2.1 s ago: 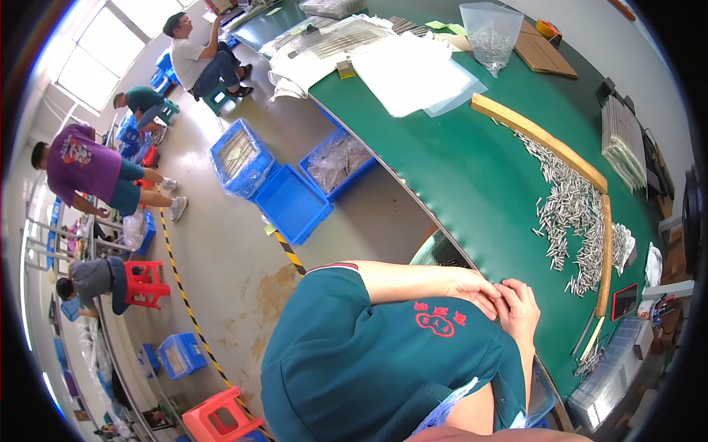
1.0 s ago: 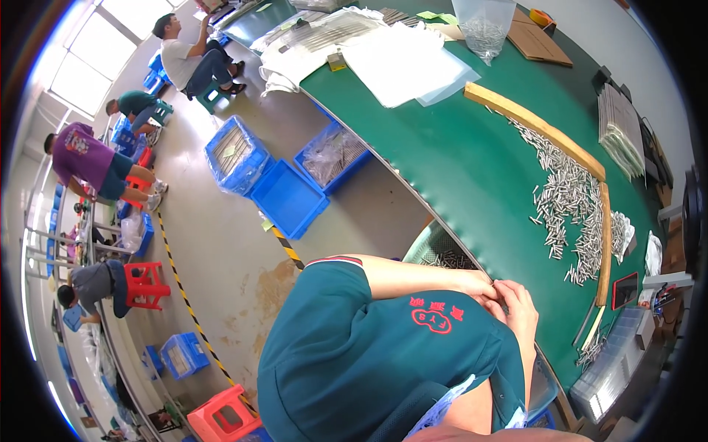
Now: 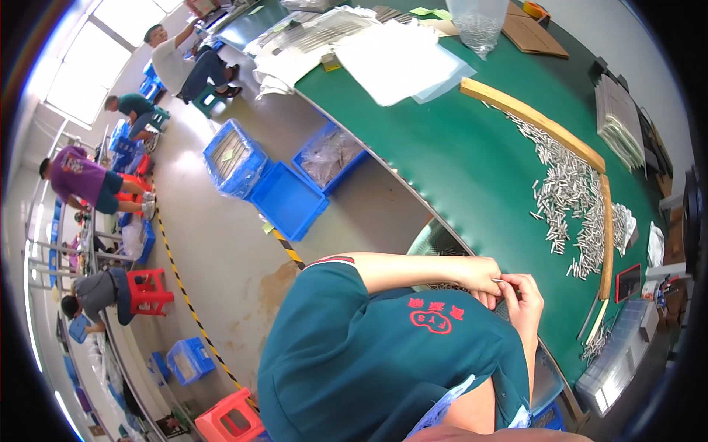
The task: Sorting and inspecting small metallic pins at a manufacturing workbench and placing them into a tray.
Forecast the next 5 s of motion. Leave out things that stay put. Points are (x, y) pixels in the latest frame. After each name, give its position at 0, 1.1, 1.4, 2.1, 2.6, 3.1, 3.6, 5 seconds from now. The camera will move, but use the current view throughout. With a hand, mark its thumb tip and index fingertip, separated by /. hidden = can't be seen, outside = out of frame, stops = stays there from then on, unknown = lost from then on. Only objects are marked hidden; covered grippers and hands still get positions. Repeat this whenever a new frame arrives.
small bunch of metal pins: (497, 281) (506, 271) (505, 273) (483, 266) (481, 269) (479, 268) (480, 269) (482, 279)
left hand: (498, 292)/(492, 302) (509, 287)/(506, 287) (510, 287)/(507, 292) (487, 272)/(486, 281) (487, 273)/(484, 287) (484, 276)/(485, 283) (487, 277)/(484, 286) (480, 248)/(487, 250)
right hand: (502, 283)/(505, 277) (513, 275)/(515, 271) (511, 276)/(514, 271) (498, 273)/(492, 260) (494, 273)/(484, 264) (495, 276)/(487, 267) (496, 277)/(490, 267) (489, 287)/(494, 275)

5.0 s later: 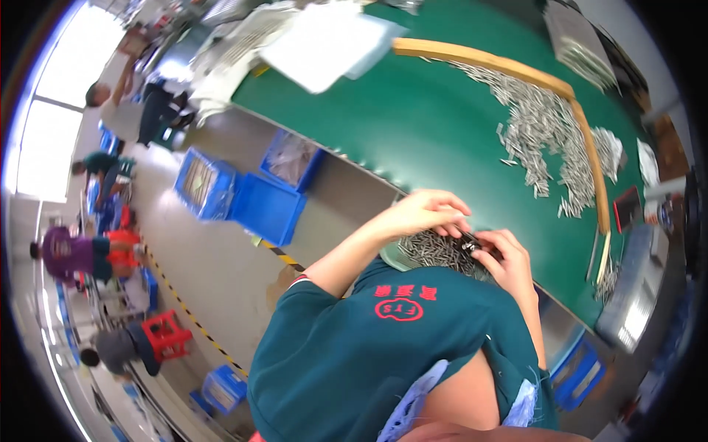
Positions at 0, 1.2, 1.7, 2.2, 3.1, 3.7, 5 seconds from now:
pale green plastic basket: (436, 250) (439, 241) (440, 248) (450, 255) stops
left hand: (457, 214)/(467, 212) (403, 220)/(411, 224) (387, 238)/(394, 243) (334, 190)/(349, 181) (501, 199)/(513, 160) (503, 187)/(509, 156) unknown
right hand: (478, 250)/(481, 236) (490, 294)/(480, 287) (483, 292)/(478, 282) (513, 326)/(509, 313) (495, 210)/(517, 171) (535, 139)/(537, 138) (565, 192)/(581, 171)

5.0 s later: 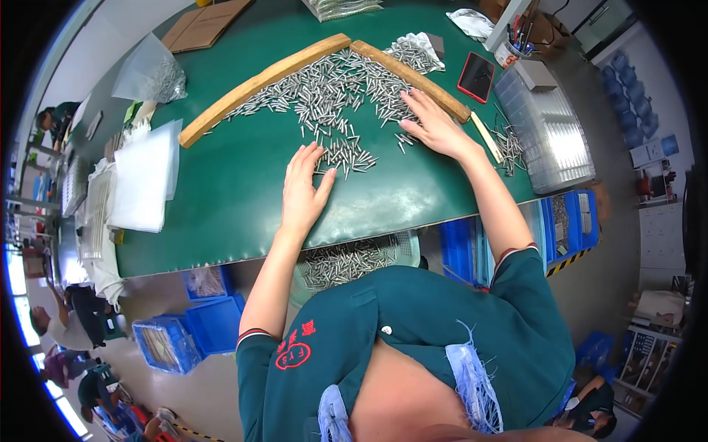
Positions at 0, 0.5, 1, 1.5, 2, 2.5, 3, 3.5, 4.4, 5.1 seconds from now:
large pile of metal pins: (337, 94) (332, 98) (340, 102) (340, 102) (342, 102) (336, 102) (332, 96) (322, 108) stops
right hand: (403, 125)/(405, 93) (352, 140)/(347, 110) (393, 88)/(396, 86) (496, 125)/(501, 118) (375, 104)/(385, 83) (351, 96)/(361, 73) (324, 142)/(316, 116) (365, 147)/(371, 111) (398, 179)/(399, 162) (381, 171)/(380, 164)

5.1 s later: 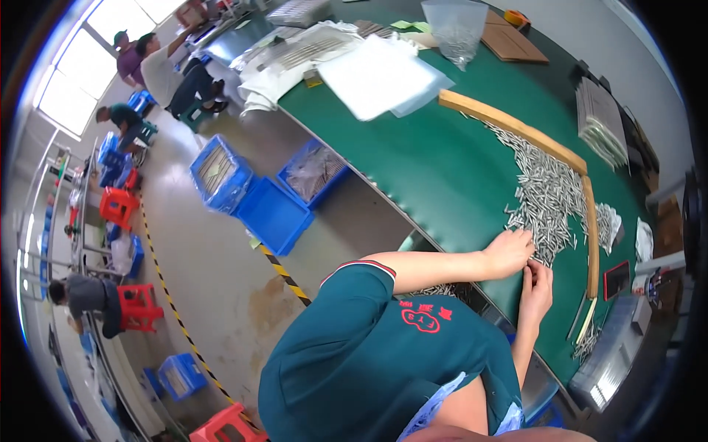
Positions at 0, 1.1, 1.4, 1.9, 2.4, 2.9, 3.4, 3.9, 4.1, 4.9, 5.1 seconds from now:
left hand: (521, 261)/(522, 250) (506, 266)/(508, 255) (504, 267)/(508, 255) (505, 274)/(509, 266) (501, 266)/(507, 261) (503, 268)/(516, 253) (495, 265)/(500, 256) (495, 268)/(494, 265) (493, 269)/(493, 266) stops
right hand: (528, 267)/(531, 263) (519, 269)/(523, 261) (518, 269)/(520, 264) (516, 277)/(521, 271) (511, 279)/(517, 270) (507, 276)/(514, 264) (506, 271)/(509, 263) (506, 273)/(510, 270) (505, 275)/(509, 271) (501, 279)/(508, 271) (498, 277)/(505, 266)

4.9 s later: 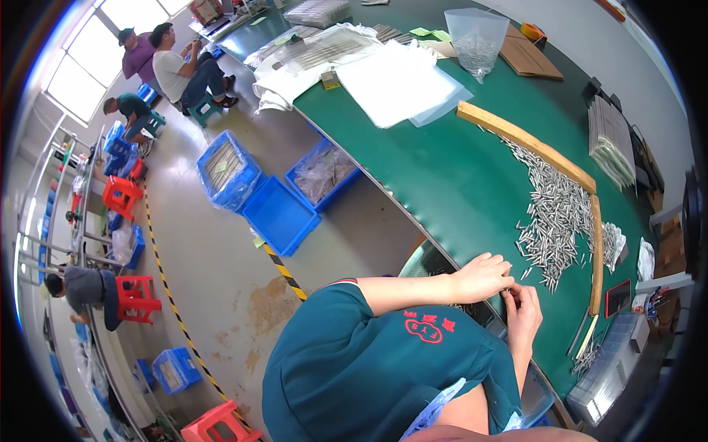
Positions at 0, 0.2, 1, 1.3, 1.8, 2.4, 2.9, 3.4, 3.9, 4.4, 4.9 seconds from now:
small bunch of metal pins: hidden hidden hidden hidden (502, 284) (501, 285) (496, 278) (498, 278) (497, 281) (495, 284) (486, 303)
left hand: (500, 288)/(501, 285) (497, 289)/(500, 286) (494, 287)/(500, 284) (494, 287)/(500, 285) (465, 248)/(473, 238) (488, 267)/(501, 258) (496, 257)/(499, 249) (487, 267)/(489, 261) (486, 280)/(490, 272) (480, 281)/(484, 277) (476, 301)/(480, 314)
right hand: (505, 295)/(513, 288) (502, 293)/(510, 283) (501, 290)/(510, 281) (500, 289)/(508, 282) (509, 294)/(522, 280) (500, 295)/(510, 285) (489, 285)/(501, 276) (489, 287)/(506, 276) (493, 292)/(504, 278) (491, 288)/(500, 279) (483, 309)/(488, 299)

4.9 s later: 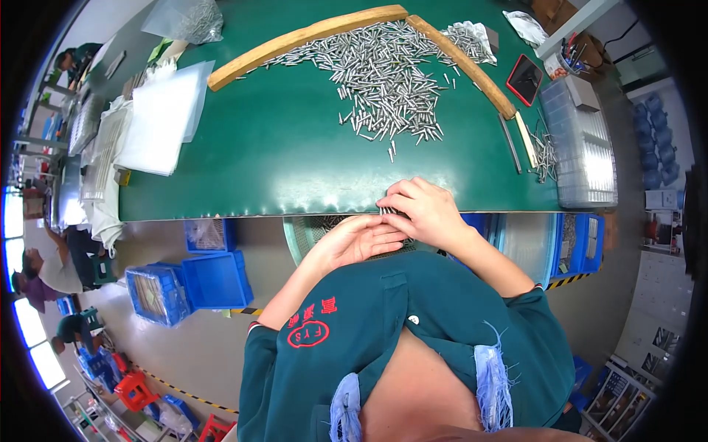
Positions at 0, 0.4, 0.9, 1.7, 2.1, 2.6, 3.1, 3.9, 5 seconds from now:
small bunch of metal pins: (388, 210) (386, 217) (375, 209) (364, 203) (362, 204) (359, 204) (361, 210) (396, 183) hidden
left hand: (379, 215)/(397, 219) (389, 215)/(401, 223) (380, 211)/(389, 218) (370, 204)/(379, 209) (369, 203)/(376, 211) (367, 206)/(375, 209) (369, 214)/(379, 208) (372, 222)/(383, 208) (378, 171)/(383, 154)
right hand: (390, 217)/(385, 205) (396, 227)/(385, 210) (395, 214)/(375, 188) (383, 205)/(369, 193) (380, 202)/(369, 196) (378, 206)/(369, 198) (373, 215)/(364, 201) (399, 170)/(388, 178) (403, 156)/(401, 148)

